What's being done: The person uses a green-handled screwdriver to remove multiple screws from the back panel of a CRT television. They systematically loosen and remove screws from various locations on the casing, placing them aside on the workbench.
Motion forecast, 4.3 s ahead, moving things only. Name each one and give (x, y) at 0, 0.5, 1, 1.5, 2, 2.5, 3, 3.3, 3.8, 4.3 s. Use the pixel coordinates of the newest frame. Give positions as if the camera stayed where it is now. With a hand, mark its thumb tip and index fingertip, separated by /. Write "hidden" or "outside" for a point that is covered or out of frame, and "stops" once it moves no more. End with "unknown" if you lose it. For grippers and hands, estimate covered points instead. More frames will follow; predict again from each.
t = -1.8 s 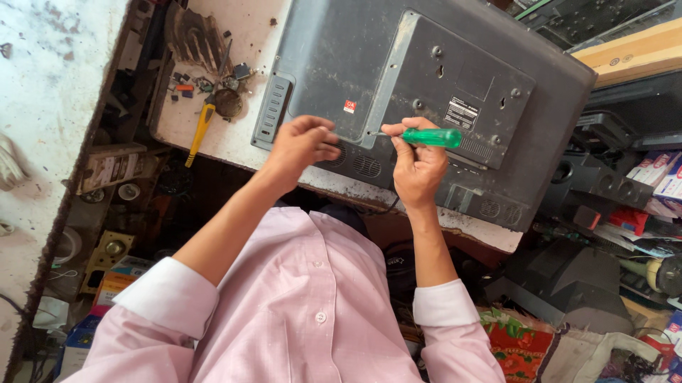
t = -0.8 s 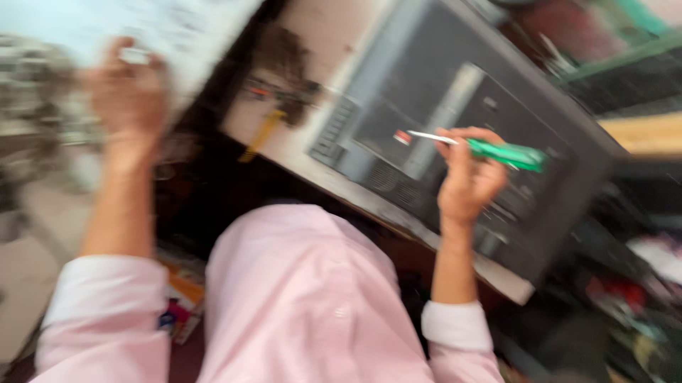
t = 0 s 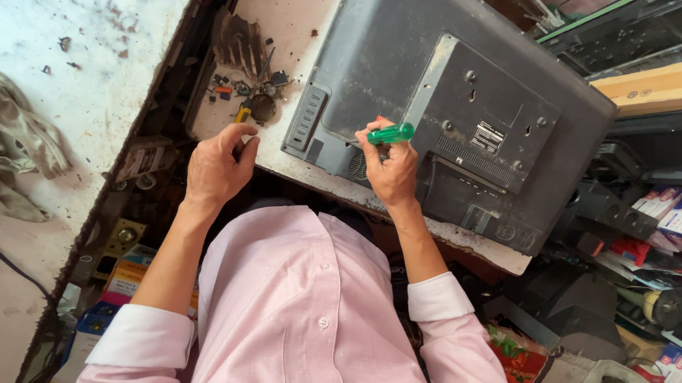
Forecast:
green-handled screwdriver: (386, 135) (374, 135) (360, 153) (356, 146) (357, 144) (378, 157) (361, 160) (362, 172) (365, 142) (355, 144)
left hand: (256, 140)/(252, 131) (279, 145)/(276, 135) (342, 163)/(351, 120) (382, 156)/(359, 136) (281, 142)/(277, 138) (277, 178)/(275, 169) (293, 170)/(291, 158) (349, 183)/(363, 147) (392, 149)/(357, 131) (277, 135)/(278, 137)
right hand: (361, 136)/(371, 127) (351, 137)/(359, 132) (343, 150)/(357, 144) (339, 150)/(347, 135) (350, 143)/(351, 131) (353, 154)/(363, 146) (343, 156)/(352, 149) (344, 163)/(352, 149) (345, 140)/(352, 139) (334, 140)/(340, 123)

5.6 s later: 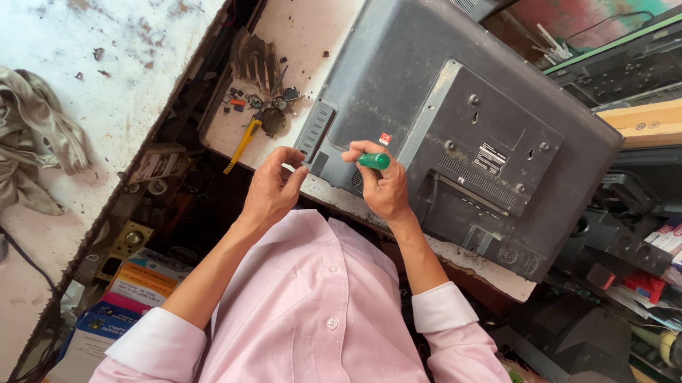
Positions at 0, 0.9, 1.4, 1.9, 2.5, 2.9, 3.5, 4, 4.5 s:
green-handled screwdriver: (372, 161) (369, 162) (370, 164) (375, 158) (378, 158) (371, 160) (388, 161) (387, 153) (390, 135)
left hand: (306, 170)/(301, 160) (306, 175)/(301, 164) (309, 174)/(305, 164) (308, 174)/(304, 163) (310, 175)/(306, 164) (311, 176)/(306, 165) (311, 176)/(307, 166) (322, 173)/(318, 161) (332, 199)/(328, 165)
right hand: (355, 159)/(356, 144) (348, 165)/(356, 152) (351, 162)/(357, 147) (358, 160)/(359, 147) (353, 159)/(361, 144) (350, 160)/(357, 143) (369, 155)/(372, 142) (369, 155)/(371, 145) (369, 148)/(376, 132)

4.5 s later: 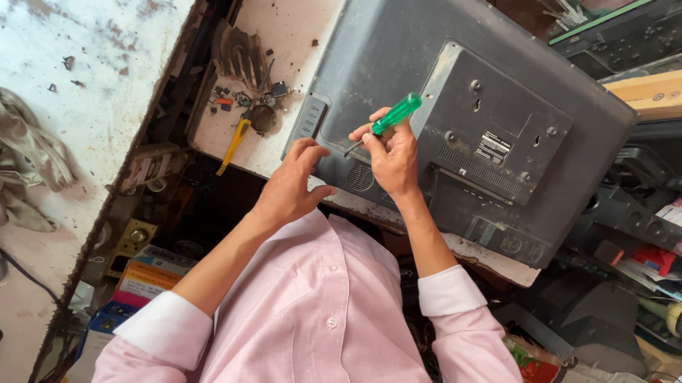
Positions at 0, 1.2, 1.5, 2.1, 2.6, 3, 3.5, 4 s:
green-handled screwdriver: (388, 120) (425, 246) (413, 290) (400, 372) outside outside outside outside
left hand: (330, 190)/(324, 155) (419, 269)/(448, 256) (380, 311)/(405, 327) (384, 245)/(405, 240) (369, 218)/(387, 214) (367, 207)/(386, 207) (349, 201)/(374, 201) (386, 243)/(403, 230)
right hand: (367, 135)/(373, 117) (399, 251)/(417, 224) (421, 313)/(421, 283) (407, 367)/(408, 370) outside outside outside outside

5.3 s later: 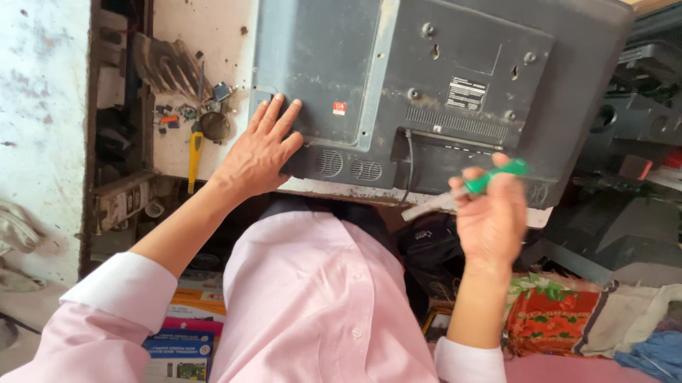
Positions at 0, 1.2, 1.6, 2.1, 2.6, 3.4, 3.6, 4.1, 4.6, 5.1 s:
green-handled screwdriver: (477, 185) (341, 139) (334, 141) (336, 151) (333, 152) (356, 141) (369, 138) (462, 106) (507, 124) (420, 27)
left hand: (287, 176)/(295, 139) (289, 170)/(296, 141) (285, 168)/(296, 139) (285, 169)/(295, 139) (284, 173)/(297, 139) (300, 185)/(298, 139) (317, 155)/(310, 134) (86, 138)/(72, 128) unknown
right hand: (503, 181)/(500, 162) (324, 145)/(336, 126) (318, 146)/(322, 128) (309, 151)/(314, 133) (311, 148)/(311, 131) (328, 138)/(326, 133) (336, 136)/(335, 133) (416, 98)/(437, 87) (474, 109)/(490, 100) (394, 29)/(403, 22)

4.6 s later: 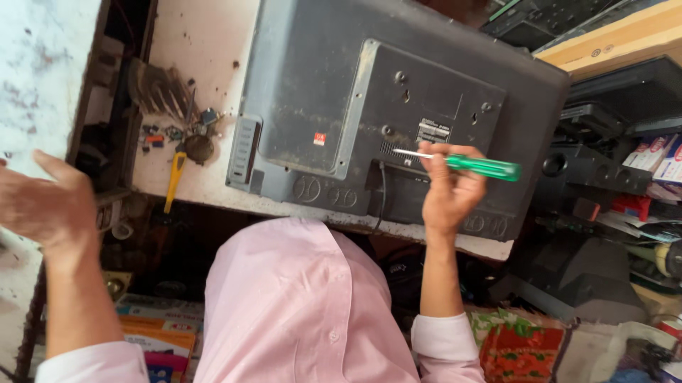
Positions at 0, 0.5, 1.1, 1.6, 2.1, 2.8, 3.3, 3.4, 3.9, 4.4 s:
green-handled screwdriver: (465, 164) (392, 79) (380, 87) (383, 88) (385, 89) (383, 87) (373, 82) (369, 84) (380, 90) (395, 79)
right hand: (437, 150)/(450, 143) (370, 79)/(378, 74) (364, 90)/(369, 82) (359, 104)/(373, 86) (368, 97)/(366, 91) (360, 94)/(363, 71) (356, 93)/(357, 77) (349, 95)/(355, 81) (357, 94)/(365, 76) (367, 93)/(373, 74)

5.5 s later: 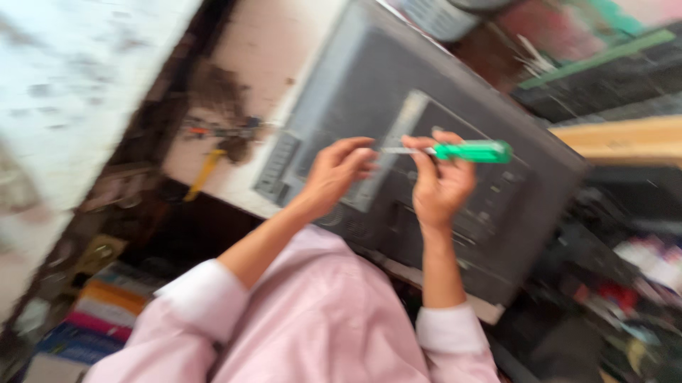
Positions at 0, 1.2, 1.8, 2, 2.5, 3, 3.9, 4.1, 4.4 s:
green-handled screwdriver: (456, 151) (474, 87) (460, 103) (476, 100) (475, 87) hidden hidden hidden (460, 86)
left hand: (364, 149)/(369, 142) (137, 156)/(131, 145) (455, 109)/(493, 61) (478, 111)/(478, 93) (507, 108)/(503, 54) (493, 90)/(469, 60) (511, 91)/(479, 62) (524, 80)/(464, 60) (408, 75)/(388, 77)
right hand: (420, 151)/(438, 136) (450, 83)/(460, 80) (440, 95)/(450, 91) (430, 104)/(441, 99) (426, 100)/(444, 92) (433, 95)/(436, 90) (437, 89)/(450, 88) (448, 91)/(451, 88) (431, 88)/(446, 77)

